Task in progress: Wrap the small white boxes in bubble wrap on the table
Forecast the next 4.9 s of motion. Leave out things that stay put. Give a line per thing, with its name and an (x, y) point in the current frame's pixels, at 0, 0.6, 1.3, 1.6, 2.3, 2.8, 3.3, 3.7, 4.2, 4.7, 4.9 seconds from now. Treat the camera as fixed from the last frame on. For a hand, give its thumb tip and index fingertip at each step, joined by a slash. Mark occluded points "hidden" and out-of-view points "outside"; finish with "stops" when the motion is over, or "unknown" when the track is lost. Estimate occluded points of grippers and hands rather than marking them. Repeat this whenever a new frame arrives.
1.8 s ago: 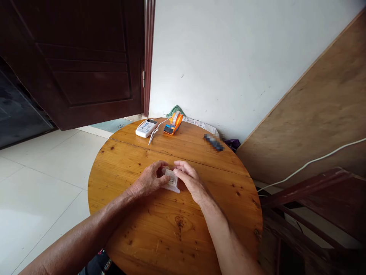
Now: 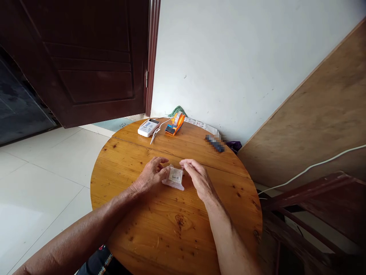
small white box: (175, 176) (174, 177) (175, 179) (173, 188) (163, 202) (164, 200) (167, 190) (172, 181) (173, 181) stops
pinkish bubble wrap sheet: (174, 178) (173, 178) (174, 179) (175, 182) (168, 188) (170, 184) (172, 178) (180, 172) stops
left hand: (169, 168)/(169, 162) (162, 169)/(166, 164) (167, 172)/(171, 166) (172, 170)/(174, 172) (169, 169)/(166, 173) (172, 170)/(168, 168) (171, 171)/(169, 164) (169, 163)/(165, 158) (160, 170)/(163, 169) (159, 165)/(163, 155) (165, 175)/(170, 160)
right hand: (184, 162)/(180, 164) (182, 179)/(176, 169) (182, 166)/(179, 168) (187, 162)/(187, 162) (184, 167)/(181, 157) (181, 167)/(180, 159) (182, 165)/(184, 159) (192, 164)/(191, 159) (195, 163)/(194, 158) (196, 167)/(198, 156) (196, 169)/(191, 163)

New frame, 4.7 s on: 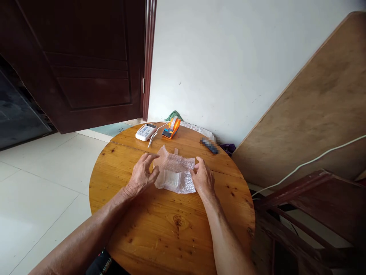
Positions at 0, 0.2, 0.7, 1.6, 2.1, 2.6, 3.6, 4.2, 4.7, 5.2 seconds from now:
small white box: (172, 180) (172, 180) (172, 180) (172, 180) (172, 180) (171, 179) (211, 182) stops
pinkish bubble wrap sheet: (176, 171) (176, 172) (174, 173) (170, 186) (171, 187) (170, 187) (170, 182) (170, 187) (167, 187) (167, 186)
left hand: (156, 168)/(160, 158) (162, 177)/(167, 162) (158, 183)/(163, 183) (162, 207)/(158, 210) (170, 199)/(171, 168) (173, 197)/(168, 165) (173, 195)/(173, 185) (172, 194)/(174, 176) (169, 177)/(166, 162) (170, 172)/(167, 160)
right hand: (191, 169)/(193, 158) (192, 171)/(187, 165) (189, 172)/(187, 171) (192, 172)/(188, 170) (192, 169)/(187, 167) (173, 187)/(167, 170) (159, 185)/(151, 180) (181, 172)/(179, 165) (180, 171)/(182, 163) (180, 171)/(182, 163)

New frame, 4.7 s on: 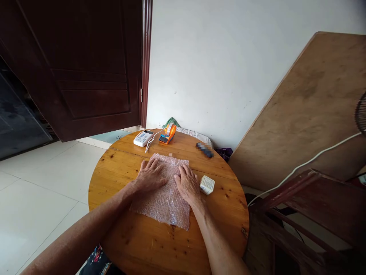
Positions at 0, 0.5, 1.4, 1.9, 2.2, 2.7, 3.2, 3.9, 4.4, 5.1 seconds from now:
small white box: (207, 185) (207, 185) (204, 184) (171, 176) (174, 179) (172, 184) (166, 184) stops
left hand: (166, 181)/(164, 166) (167, 176)/(165, 165) (181, 214)/(178, 188) (180, 215)/(180, 186) (167, 197)/(169, 185) (158, 198)/(160, 177) (158, 198)/(160, 176) (157, 199)/(160, 176) (157, 199)/(159, 176) (150, 210)/(152, 214)
right hand: (177, 175)/(179, 167) (177, 175)/(178, 167) (204, 188)/(205, 176) (169, 176)/(170, 172) (174, 180)/(175, 173) (174, 189)/(171, 173) (171, 191)/(166, 174) stops

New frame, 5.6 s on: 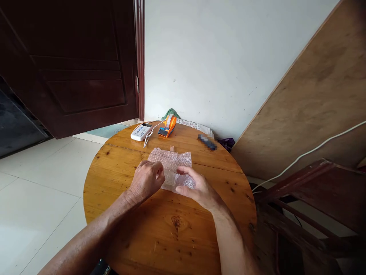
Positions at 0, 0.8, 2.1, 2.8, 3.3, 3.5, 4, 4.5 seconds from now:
right hand: (177, 186)/(177, 170) (176, 177)/(178, 181) (176, 180)/(181, 185) (176, 179)/(181, 184) (176, 179)/(179, 184) (176, 180)/(180, 184) (177, 180)/(178, 179) (175, 177)/(177, 178)

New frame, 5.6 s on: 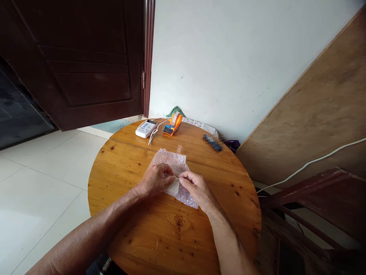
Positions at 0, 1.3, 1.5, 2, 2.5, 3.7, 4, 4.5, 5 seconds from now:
pinkish bubble wrap sheet: (173, 176) (166, 172) (165, 171) (168, 170) (177, 167) (182, 178) (181, 176) (176, 172) (175, 170)
left hand: (171, 178)/(172, 178) (151, 174)/(158, 172) (148, 174)/(152, 173) (147, 178)/(146, 175) (168, 181)/(172, 179) (171, 188)/(176, 184) (172, 186)/(176, 185) (175, 187)/(178, 185) (175, 188)/(177, 171)
right hand: (179, 178)/(178, 182) (177, 180)/(168, 177) (176, 183)/(168, 183) (167, 185)/(167, 184) (170, 183)/(169, 176) (189, 183)/(198, 170) (185, 181)/(193, 167) (177, 176)/(182, 166) (178, 186)/(179, 168)

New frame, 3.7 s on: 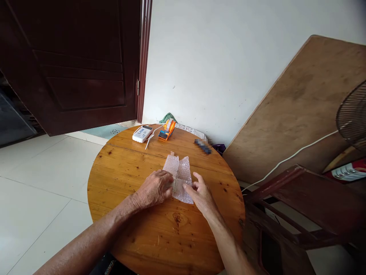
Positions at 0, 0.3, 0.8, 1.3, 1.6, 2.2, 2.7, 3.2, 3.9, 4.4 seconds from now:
pinkish bubble wrap sheet: (178, 179) (177, 177) (172, 172) (172, 171) (171, 173) (171, 174) (171, 174) (172, 171) (174, 172) (172, 184)
left hand: (169, 188)/(173, 184) (169, 186)/(173, 185) (172, 186)/(175, 185) (173, 188)/(173, 172) (163, 180)/(167, 175) (167, 183)/(169, 183) (168, 183)/(170, 183) (166, 186)/(177, 178) (167, 184)/(171, 180) (167, 185)/(171, 173)
right hand: (184, 183)/(191, 171) (182, 181)/(187, 168) (174, 176)/(178, 168) (176, 185)/(175, 169) (176, 187)/(175, 169) (182, 179)/(181, 166) (182, 173)/(184, 167) (169, 168)/(173, 167) (172, 169)/(172, 170) (175, 184)/(172, 184)

